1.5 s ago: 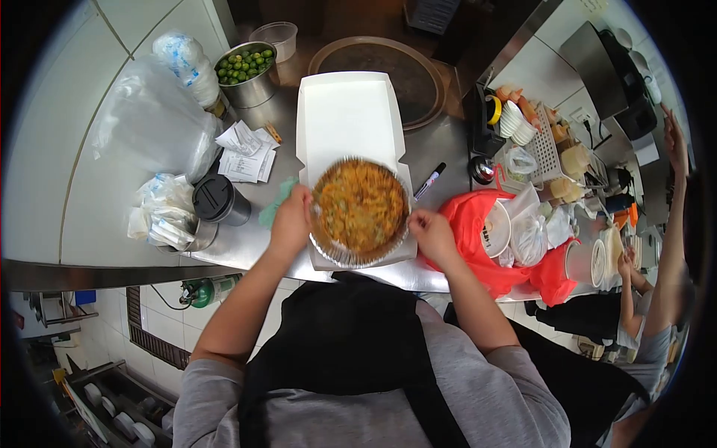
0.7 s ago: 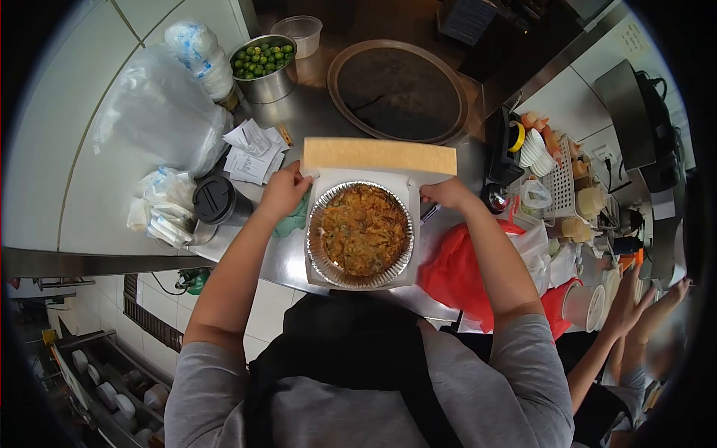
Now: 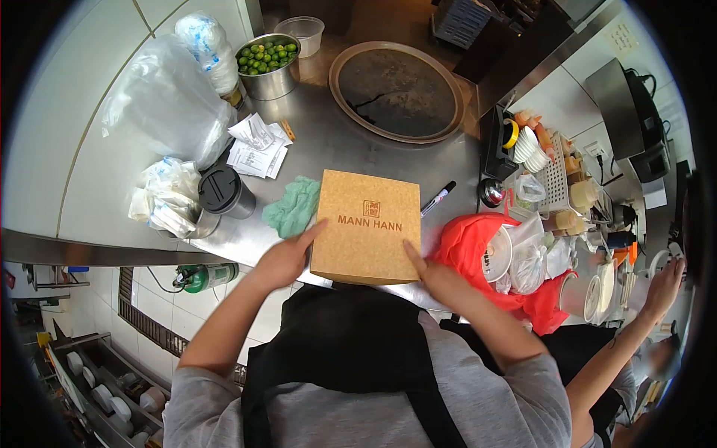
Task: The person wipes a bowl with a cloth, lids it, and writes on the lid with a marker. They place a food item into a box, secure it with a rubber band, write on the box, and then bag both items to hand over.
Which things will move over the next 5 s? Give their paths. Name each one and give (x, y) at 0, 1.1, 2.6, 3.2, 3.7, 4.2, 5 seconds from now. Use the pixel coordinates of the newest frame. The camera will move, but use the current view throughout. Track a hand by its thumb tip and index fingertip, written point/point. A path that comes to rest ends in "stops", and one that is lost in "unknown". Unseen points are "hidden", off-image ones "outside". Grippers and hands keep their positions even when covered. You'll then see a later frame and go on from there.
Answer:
brown Mann Hann takeout box: (367, 227) (371, 220) (370, 217) (371, 214) (371, 214) (371, 224) (373, 270)
left hand: (300, 249)/(325, 219) (318, 260)/(324, 241) (362, 268)/(384, 247) (371, 267)/(398, 247) (358, 268)/(378, 244) (343, 275)/(357, 255) (341, 316)/(357, 306)
right hand: (426, 275)/(408, 242) (409, 272)/(414, 249) (426, 261)/(427, 246) (512, 150)/(511, 156) (510, 174)/(513, 183) (411, 252)/(407, 254) (354, 328)/(356, 330)

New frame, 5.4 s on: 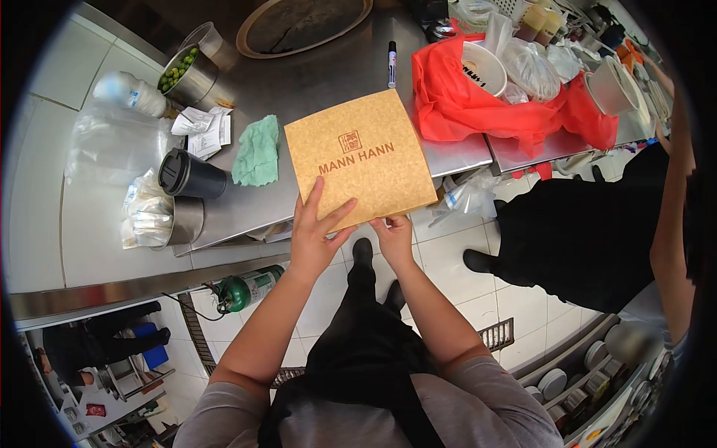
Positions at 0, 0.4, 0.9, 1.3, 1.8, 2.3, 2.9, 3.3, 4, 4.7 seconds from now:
clear tub of pens and tools: hidden hidden (290, 222) (290, 222) (299, 224) (295, 228) (280, 301) (273, 302) (288, 231) hidden
left hand: (350, 227)/(353, 200) (347, 226)/(348, 198) (340, 231)/(338, 203) (324, 250)/(308, 234) (300, 230)/(299, 226) (285, 245)/(288, 239) (286, 326)/(288, 318) (284, 327)/(284, 323) (290, 244)/(291, 239) (279, 251)/(281, 255)
right hand: (367, 215)/(370, 212) (372, 216)/(373, 205) (368, 220)/(359, 205) (377, 212)/(374, 207) (345, 228)/(341, 231) (314, 204)/(302, 208) (307, 202)/(306, 194) (308, 196)/(306, 188) (336, 200)/(338, 193) (304, 244)/(302, 250)

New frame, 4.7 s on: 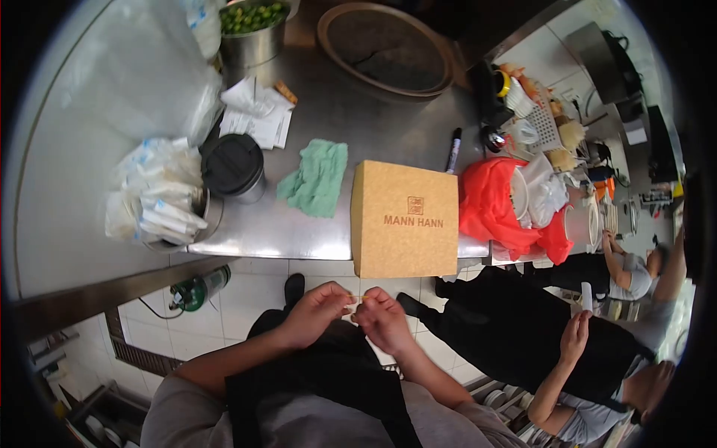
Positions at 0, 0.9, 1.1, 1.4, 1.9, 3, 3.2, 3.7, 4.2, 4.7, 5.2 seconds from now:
brown Mann Hann takeout box: (407, 220) (410, 218) (409, 217) (407, 222) (383, 233) (424, 214) (424, 214) (405, 220) (403, 217) (403, 217) hidden
rubber band: (357, 302) (417, 189) (418, 185) (412, 169) hidden hidden hidden hidden hidden hidden hidden
black marker with white barrel: (454, 151) (454, 151) (454, 151) (454, 151) (454, 151) (451, 220) (457, 215) (415, 164) stops
black marker cap: (457, 133) (457, 133) (457, 133) (457, 133) (457, 133) (413, 220) (413, 214) (357, 176) (359, 180) (359, 179) hidden
left hand: (344, 301)/(344, 303) (382, 186)/(362, 161) (386, 184)/(369, 167) (386, 184)/(371, 179) (342, 196)/(342, 192) (424, 229)/(416, 210) (409, 210)/(399, 204) (372, 184)/(360, 160) stops
right hand: (371, 299)/(364, 302) (454, 196)/(440, 164) (455, 194)/(435, 163) (452, 196)/(438, 172) (432, 206)/(422, 203) (454, 220)/(452, 218) (473, 191)/(464, 204) (392, 149)/(392, 157) (380, 147)/(395, 161) (383, 148)/(397, 161) (385, 151)/(400, 163)

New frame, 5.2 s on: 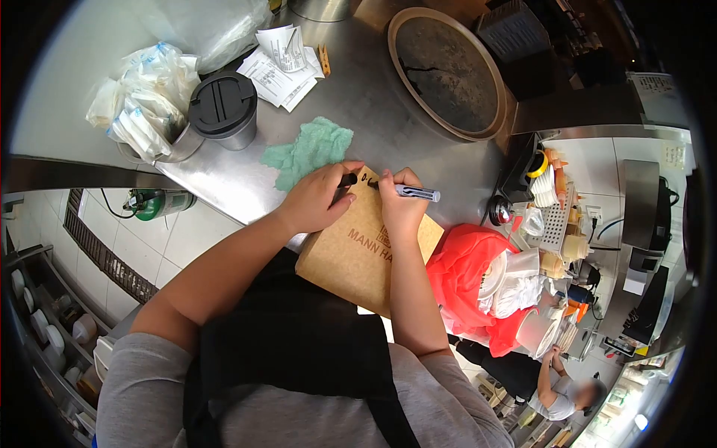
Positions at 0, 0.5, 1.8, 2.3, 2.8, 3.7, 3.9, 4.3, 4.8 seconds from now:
black marker with white barrel: (408, 190) (409, 191) (413, 193) (416, 195) (423, 193) (427, 202) (412, 187) (387, 275) (337, 313)
black marker cap: hidden hidden (348, 181) (348, 181) (349, 181) (326, 202) (316, 211) (335, 256) (312, 292)
right hand: (385, 168)/(393, 188) (386, 169)/(394, 189) (394, 172)/(399, 191) (395, 174)/(401, 194) (400, 171)/(405, 191) (419, 175)/(418, 198) (405, 164)/(405, 187) (370, 254)/(379, 271) (345, 348)/(372, 330)

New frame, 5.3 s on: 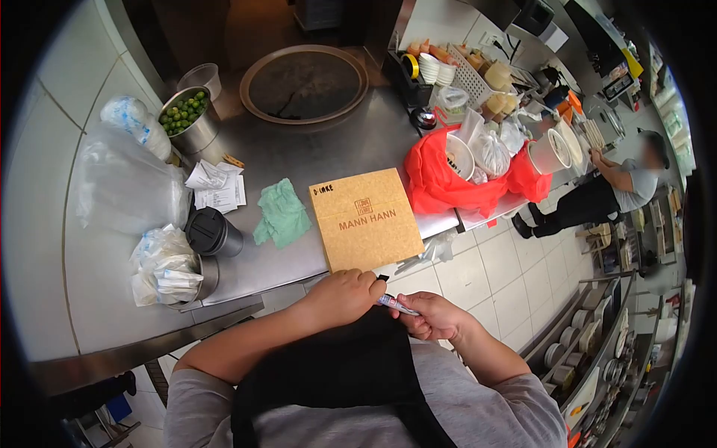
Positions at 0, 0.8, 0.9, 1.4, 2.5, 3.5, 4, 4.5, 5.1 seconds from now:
brown Mann Hann takeout box: (366, 221) (362, 220) (363, 222) (454, 189) (466, 157) (498, 159) (509, 147) (529, 134) (561, 132)
black marker with white barrel: (394, 305) (399, 161) stops
black marker cap: (366, 215) (393, 144) stops
red plastic carrier bag: (446, 179) (446, 179) (446, 179) (446, 179) (464, 161) (486, 128) (497, 131) (492, 143) (555, 130)
left hand: (374, 299)/(366, 288) (342, 248)/(319, 224) (340, 253)/(319, 229) (434, 220)/(409, 188) (422, 107)/(426, 112) (465, 94)/(463, 83) (473, 120)/(489, 112) (518, 167)/(488, 126) (532, 118)/(533, 111)
right hand: (401, 293)/(395, 314) (410, 233)/(413, 226) (412, 237)/(416, 227) (512, 211)/(506, 201) (504, 141)/(504, 138) (524, 187)/(518, 173) (525, 166)/(514, 158) (526, 154)/(532, 143) (608, 127)/(595, 113)

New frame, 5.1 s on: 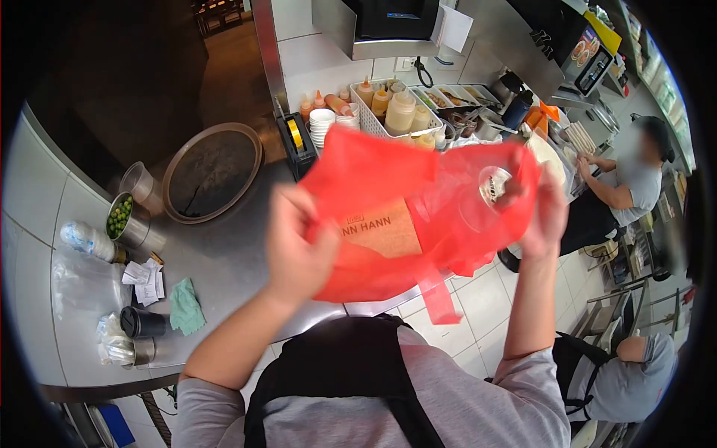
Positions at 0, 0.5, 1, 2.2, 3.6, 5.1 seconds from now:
brown Mann Hann takeout box: (369, 237) (341, 252) (239, 232) (193, 171) stops
red plastic carrier bag: (392, 218) (351, 222) (220, 180) (149, 158) (144, 165) (114, 196)
left hand: (323, 221)/(322, 209) (141, 54)/(161, 58) unknown
right hand: (547, 163)/(515, 143) (520, 26)/outside outside outside unknown

